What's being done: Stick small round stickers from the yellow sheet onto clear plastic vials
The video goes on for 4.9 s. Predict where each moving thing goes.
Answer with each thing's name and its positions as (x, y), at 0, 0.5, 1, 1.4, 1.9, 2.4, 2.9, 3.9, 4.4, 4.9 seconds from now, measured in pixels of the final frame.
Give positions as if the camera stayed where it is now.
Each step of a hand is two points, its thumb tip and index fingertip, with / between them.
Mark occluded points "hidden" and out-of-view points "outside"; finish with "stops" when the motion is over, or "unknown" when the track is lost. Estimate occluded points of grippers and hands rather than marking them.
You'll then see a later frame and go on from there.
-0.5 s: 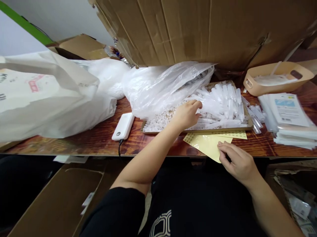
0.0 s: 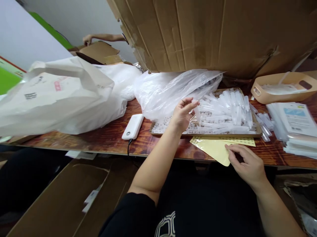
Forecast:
clear plastic vial: (197, 113) (191, 147) (180, 150) (180, 147) (189, 144) (203, 146) (265, 146) hidden hidden hidden
left hand: (200, 103)/(194, 101) (187, 150)/(190, 136) (182, 156)/(170, 136) (183, 152)/(172, 137) (190, 147)/(177, 137) (202, 148)/(189, 136) (228, 162)/(221, 148) (193, 146)/(192, 147) (192, 145)/(194, 148) (187, 140)/(189, 143)
right hand: (230, 152)/(228, 149) (204, 160)/(195, 156) (195, 168)/(181, 159) (199, 165)/(181, 157) (199, 153)/(187, 150) (210, 150)/(205, 150) (278, 150)/(284, 146) (264, 140)/(302, 122) unknown

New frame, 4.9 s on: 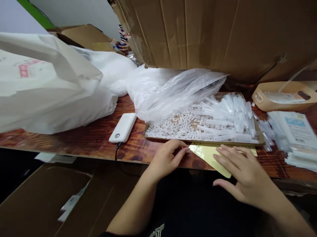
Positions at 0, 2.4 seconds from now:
left hand: (187, 148)/(189, 150) (201, 158)/(195, 171)
right hand: (216, 174)/(212, 159) (267, 166)/(264, 157)

